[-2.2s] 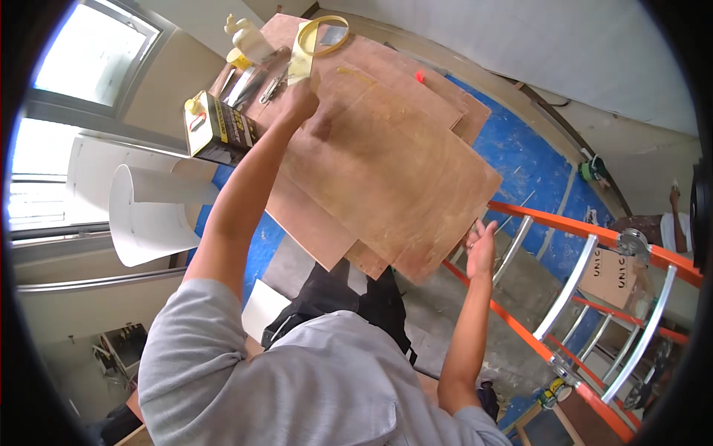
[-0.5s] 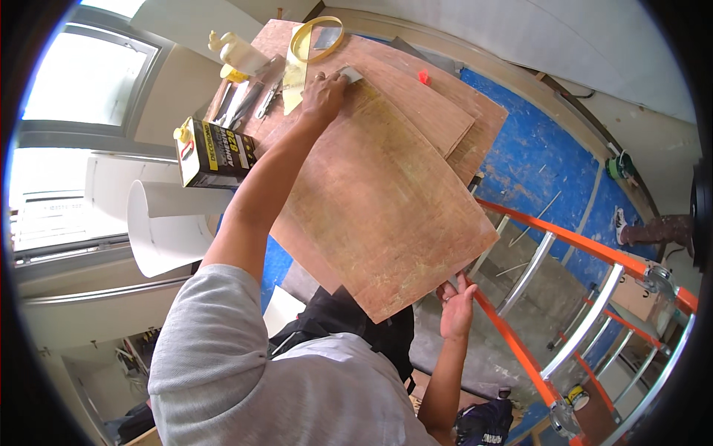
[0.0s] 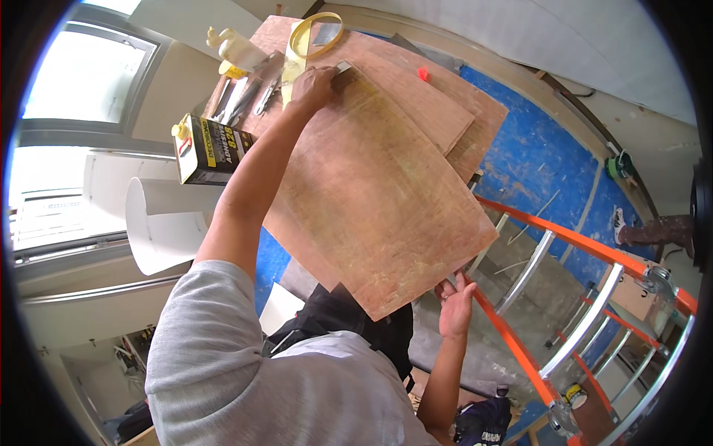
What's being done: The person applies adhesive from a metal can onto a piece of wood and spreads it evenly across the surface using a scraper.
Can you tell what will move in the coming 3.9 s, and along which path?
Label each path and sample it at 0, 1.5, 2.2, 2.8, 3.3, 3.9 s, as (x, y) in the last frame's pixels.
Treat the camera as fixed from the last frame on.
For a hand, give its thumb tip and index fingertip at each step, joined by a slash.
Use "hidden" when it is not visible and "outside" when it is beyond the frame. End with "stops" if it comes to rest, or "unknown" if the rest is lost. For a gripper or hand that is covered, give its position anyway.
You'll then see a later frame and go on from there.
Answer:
flat rectangular scraper: (342, 72) (371, 86) (386, 118) (345, 81) (420, 166) (474, 227)
left hand: (328, 80)/(335, 71) (367, 103)/(371, 88) (376, 129)/(395, 116) (342, 94)/(353, 83) (395, 165)/(407, 147) (457, 234)/(466, 219)

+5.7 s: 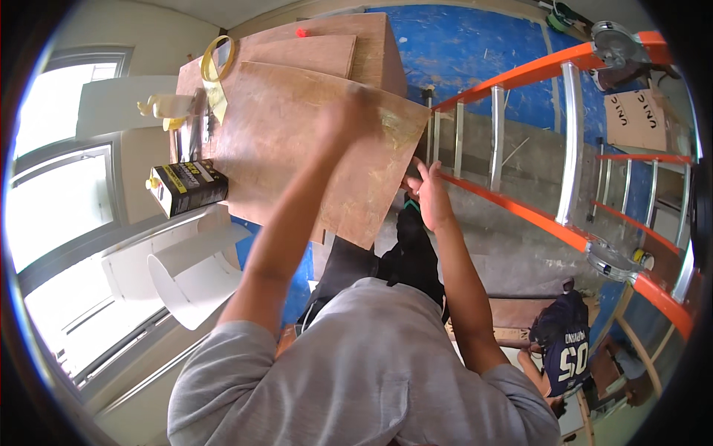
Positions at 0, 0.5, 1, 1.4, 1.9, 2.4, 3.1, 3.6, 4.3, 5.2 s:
large plywood board: (319, 147) (319, 147) (325, 150) (323, 153) (319, 149) (313, 148) (320, 154) (314, 157) (330, 156) (317, 152)
flat rectangular scraper: (368, 100) (387, 113) (373, 160) (399, 167) (368, 190) (408, 111) (397, 104) (357, 118) (374, 46) (361, 104)
left hand: (366, 108)/(360, 101) (364, 121)/(380, 105) (354, 168)/(366, 159) (387, 163)/(397, 156) (354, 173)/(350, 161) (400, 113)/(389, 95) (374, 123)/(386, 107) (337, 128)/(362, 120) (381, 60)/(362, 50) (343, 113)/(364, 106)
right hand: (441, 163)/(411, 160) (438, 164)/(411, 164) (436, 183)/(409, 177) (437, 182)/(408, 177) (430, 179)/(399, 175) (430, 175)/(407, 175) (429, 180)/(404, 178) (444, 192)/(415, 184) (428, 179)/(405, 174) (425, 179)/(405, 173)

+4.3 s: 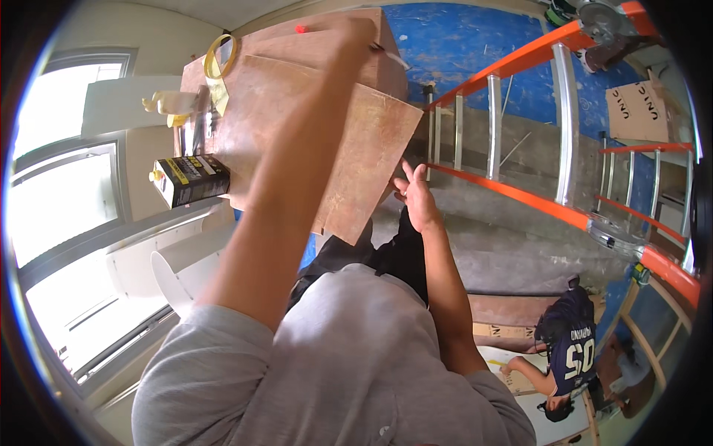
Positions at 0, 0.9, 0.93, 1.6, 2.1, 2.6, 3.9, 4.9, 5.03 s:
large plywood board: (329, 147) (315, 143) (316, 142) (319, 148) (314, 140) stops
flat rectangular scraper: (370, 39) (357, 93) (362, 102) (362, 74) (276, 81) (329, 95) (311, 95) (330, 93) (388, 118)
left hand: (377, 52)/(358, 43) (339, 102)/(360, 95) (347, 115)/(373, 110) (339, 88)/(369, 85) (275, 81)/(280, 75) (324, 105)/(327, 84) (313, 93)/(317, 74) (338, 97)/(339, 84) (379, 126)/(382, 115)

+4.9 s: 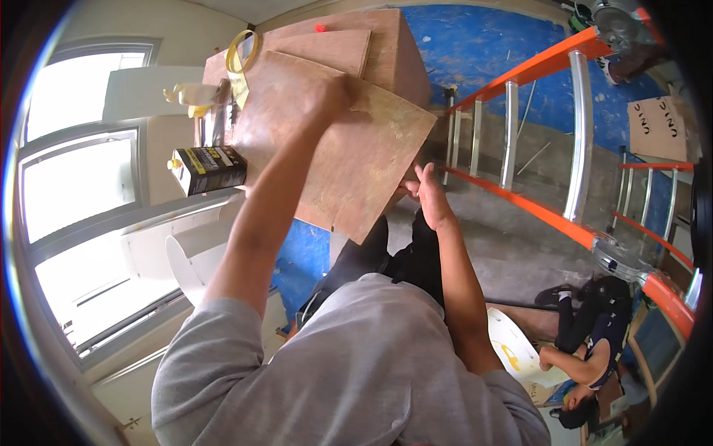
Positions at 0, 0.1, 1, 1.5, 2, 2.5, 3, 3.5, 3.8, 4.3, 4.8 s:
flat rectangular scraper: (350, 91) (406, 120) (350, 101) (346, 98) (374, 102) (378, 120) (378, 181) (402, 160) (362, 218) (428, 174) (435, 162)
left hand: (357, 96)/(360, 84) (396, 127)/(400, 117) (356, 106)/(354, 87) (369, 117)/(364, 95) (370, 118)/(387, 100) (360, 133)/(389, 124) (356, 183)/(388, 181) (381, 165)/(404, 154) (343, 222)/(365, 203) (413, 195)/(411, 163) (424, 179)/(423, 149)
right hand: (434, 167)/(415, 170) (436, 166)/(420, 166) (434, 167)/(415, 169) (432, 168)/(413, 171) (440, 176)/(419, 173) (444, 177)/(415, 170) (439, 176)/(410, 169) (446, 169)/(414, 161) (450, 166)/(411, 160) (457, 165)/(407, 166) (460, 173)/(419, 165)

